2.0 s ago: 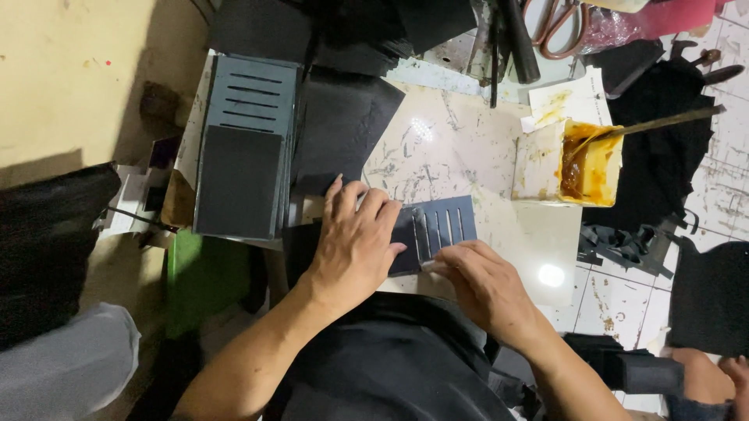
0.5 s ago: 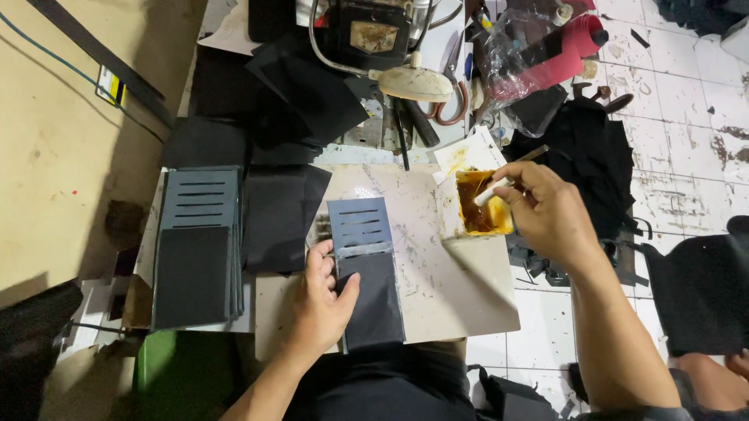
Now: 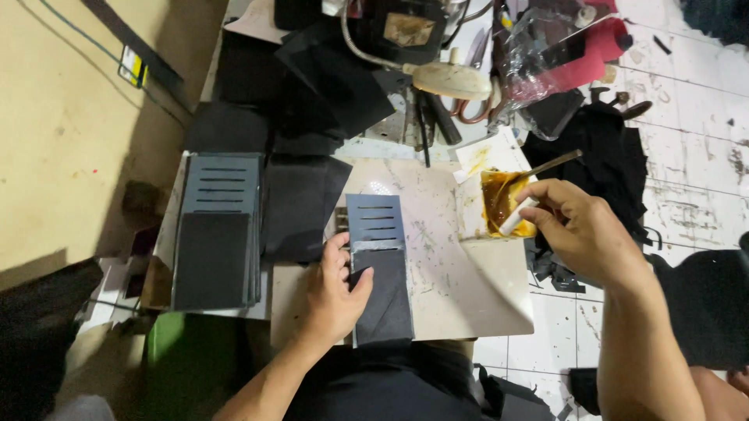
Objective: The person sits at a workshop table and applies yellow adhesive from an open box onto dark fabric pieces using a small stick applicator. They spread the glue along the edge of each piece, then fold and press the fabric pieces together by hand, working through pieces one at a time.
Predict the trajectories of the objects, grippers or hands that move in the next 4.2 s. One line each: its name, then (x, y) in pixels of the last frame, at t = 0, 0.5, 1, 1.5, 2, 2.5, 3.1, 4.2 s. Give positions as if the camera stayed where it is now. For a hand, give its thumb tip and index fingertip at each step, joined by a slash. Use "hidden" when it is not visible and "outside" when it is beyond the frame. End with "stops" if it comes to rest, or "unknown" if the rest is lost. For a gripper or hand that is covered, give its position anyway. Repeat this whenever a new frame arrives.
small white stick applicator: (517, 216) (432, 241) (416, 249) (418, 280) (422, 291) (425, 309) (485, 287) (514, 268)
left hand: (369, 275)/(348, 236) (393, 300)/(392, 271) (390, 305)/(392, 273) (389, 305)/(392, 275) (398, 305)/(397, 273) (394, 309)/(399, 282) (395, 312)/(400, 284) (349, 275)/(355, 239)
right hand: (526, 214)/(520, 202) (439, 246)/(433, 230) (426, 249)/(420, 235) (428, 290)/(418, 271) (425, 289)/(421, 281) (428, 313)/(422, 297) (498, 300)/(491, 279) (526, 260)/(517, 248)

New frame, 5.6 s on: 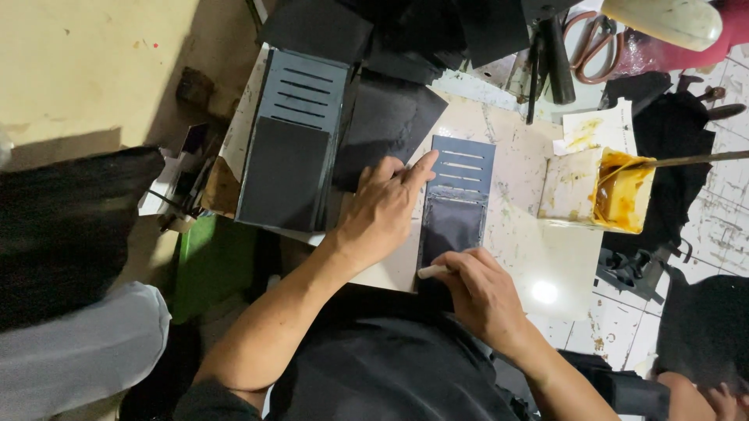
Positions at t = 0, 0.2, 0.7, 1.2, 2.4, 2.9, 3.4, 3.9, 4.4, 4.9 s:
blue-grey slotted wallet panel with black fabric lining: (454, 213) (452, 214) (455, 218) (459, 218) (454, 227) (454, 227) (453, 225) (462, 225) (450, 229) (451, 228)
small white stick applicator: (434, 271) (449, 275) (521, 120) (514, 112) (513, 125) stops
left hand: (406, 198)/(437, 152) (406, 198)/(432, 153) (411, 310)/(440, 289) (441, 311)/(448, 299) (433, 220)/(421, 230) (433, 220)/(421, 229) (431, 221)/(416, 230) (452, 246)/(450, 218) (427, 227)/(430, 211) (413, 219)/(437, 204)
right hand: (434, 271)/(431, 261) (468, 282)/(458, 265) (524, 147)/(526, 121) (502, 152)/(512, 130) (476, 230)/(511, 192) (474, 231)/(513, 192) (473, 216)/(525, 173) (451, 208)/(505, 161) (476, 209)/(523, 161) (409, 263)/(460, 184)

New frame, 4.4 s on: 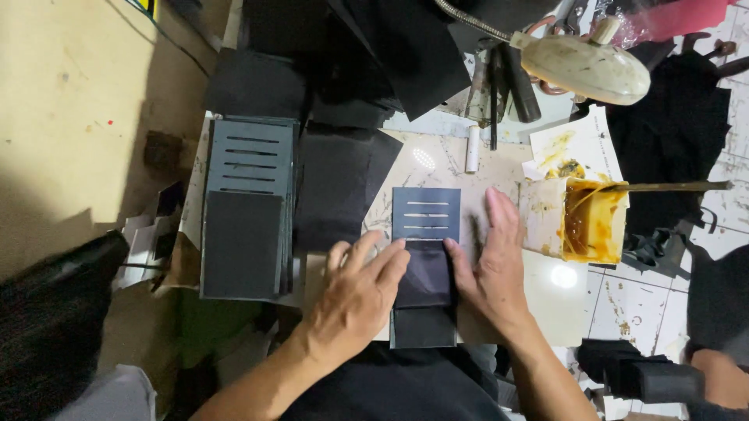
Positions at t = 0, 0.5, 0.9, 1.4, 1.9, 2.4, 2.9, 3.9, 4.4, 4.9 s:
blue-grey slotted wallet panel with black fabric lining: (425, 267) (427, 265) (430, 264) (430, 274) (430, 274) (435, 282) (407, 259) stops
long glue-stained stirring stick: (661, 187) (661, 187) (661, 187) (661, 187) (661, 187) (661, 187) (655, 197) (716, 253) (652, 263) (625, 248)
left hand: (400, 270)/(404, 248) (387, 260)/(408, 244) (469, 340)/(459, 269) (411, 373)/(405, 372) (368, 303)/(361, 259) (422, 277)/(421, 228) (543, 257)/(581, 153) (555, 262)/(564, 173) (545, 264)/(557, 173) (541, 256)/(561, 168)
right hand: (450, 241)/(490, 190) (391, 302)/(427, 223) (455, 246)/(477, 187) (419, 242)/(434, 199) (506, 258)/(512, 215) (502, 289)/(519, 264) (649, 172)/(640, 192) outside/(738, 245) (630, 260)/(622, 259) (603, 245)/(604, 235)

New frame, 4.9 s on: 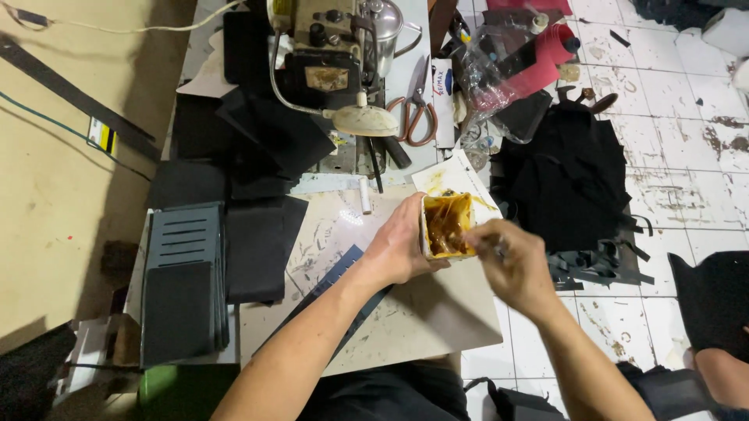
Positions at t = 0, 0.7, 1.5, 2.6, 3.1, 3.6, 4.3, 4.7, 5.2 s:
blue-grey slotted wallet panel with black fabric lining: (320, 292) (320, 292) (320, 292) (320, 292) (320, 292) (320, 292) (320, 292) (320, 292) (325, 324)
long glue-stained stirring stick: (475, 241) (505, 223) (490, 249) (458, 248) (499, 231) (593, 240) (482, 203) (474, 194) (478, 201)
left hand: (442, 268)/(431, 194) (449, 269)/(434, 197) (446, 269)/(432, 197) (448, 271)/(432, 199) (446, 269)/(433, 198) (445, 269)/(436, 197) (435, 268)/(428, 197) (430, 269)/(422, 181) (302, 293)/(298, 276)
right hand: (473, 245)/(467, 237) (516, 214)/(504, 224) (513, 246)/(504, 248) (460, 244)/(451, 250) (512, 225)/(512, 238) (661, 246)/(663, 248) (487, 191)/(482, 204) (480, 184)/(480, 173) (372, 248)/(370, 228)

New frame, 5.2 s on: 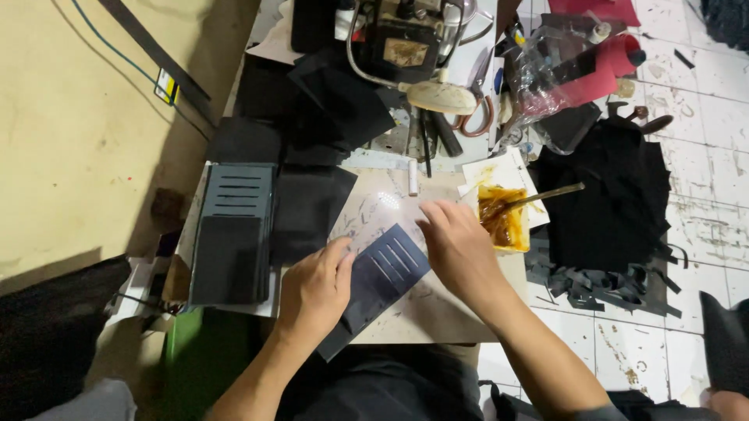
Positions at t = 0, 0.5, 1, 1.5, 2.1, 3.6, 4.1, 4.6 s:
blue-grey slotted wallet panel with black fabric lining: (364, 292) (365, 275) (366, 293) (370, 300) (369, 290) (377, 282) stops
small white stick applicator: (413, 179) (442, 196) (512, 215) (495, 224) (519, 230) (389, 251) (394, 280) (392, 255)
left hand: (348, 258)/(346, 242) (374, 288)/(338, 251) (357, 289)/(350, 261) (362, 287)/(367, 271) (365, 283)/(361, 257) (376, 293)/(361, 252) stops
right hand: (420, 226)/(423, 206) (453, 212)/(444, 199) (518, 216)/(521, 204) (503, 219)/(499, 213) (536, 219)/(528, 211) (392, 251)/(378, 239) (393, 274)/(384, 273) (397, 252)/(382, 243)

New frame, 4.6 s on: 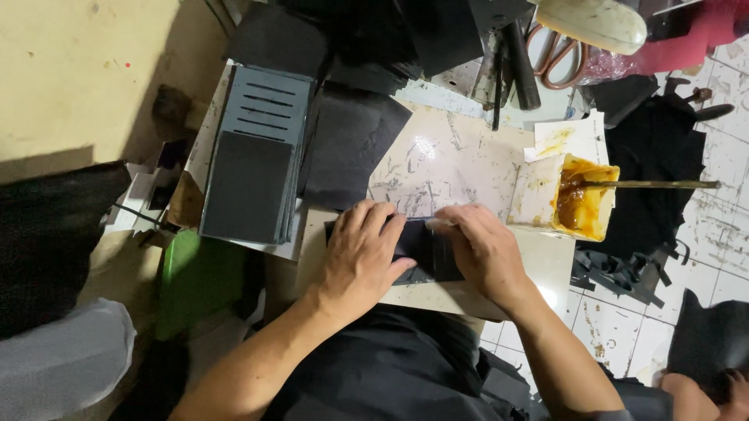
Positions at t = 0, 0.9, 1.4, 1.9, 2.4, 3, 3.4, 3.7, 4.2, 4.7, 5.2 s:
small white stick applicator: (438, 225) (607, 204) (583, 208) (582, 293) (436, 219) (441, 233) (439, 273) (437, 271) (442, 238) (440, 250) (437, 274)
right hand: (447, 224)/(434, 212) (628, 209)/(629, 194) (591, 207)/(589, 190) (604, 291)/(593, 275) (439, 213)/(434, 208) (446, 230)/(438, 227) (445, 261)/(434, 259) (440, 265)/(432, 264) (453, 237)/(440, 237) (455, 247)/(444, 249) (441, 270)/(433, 272)

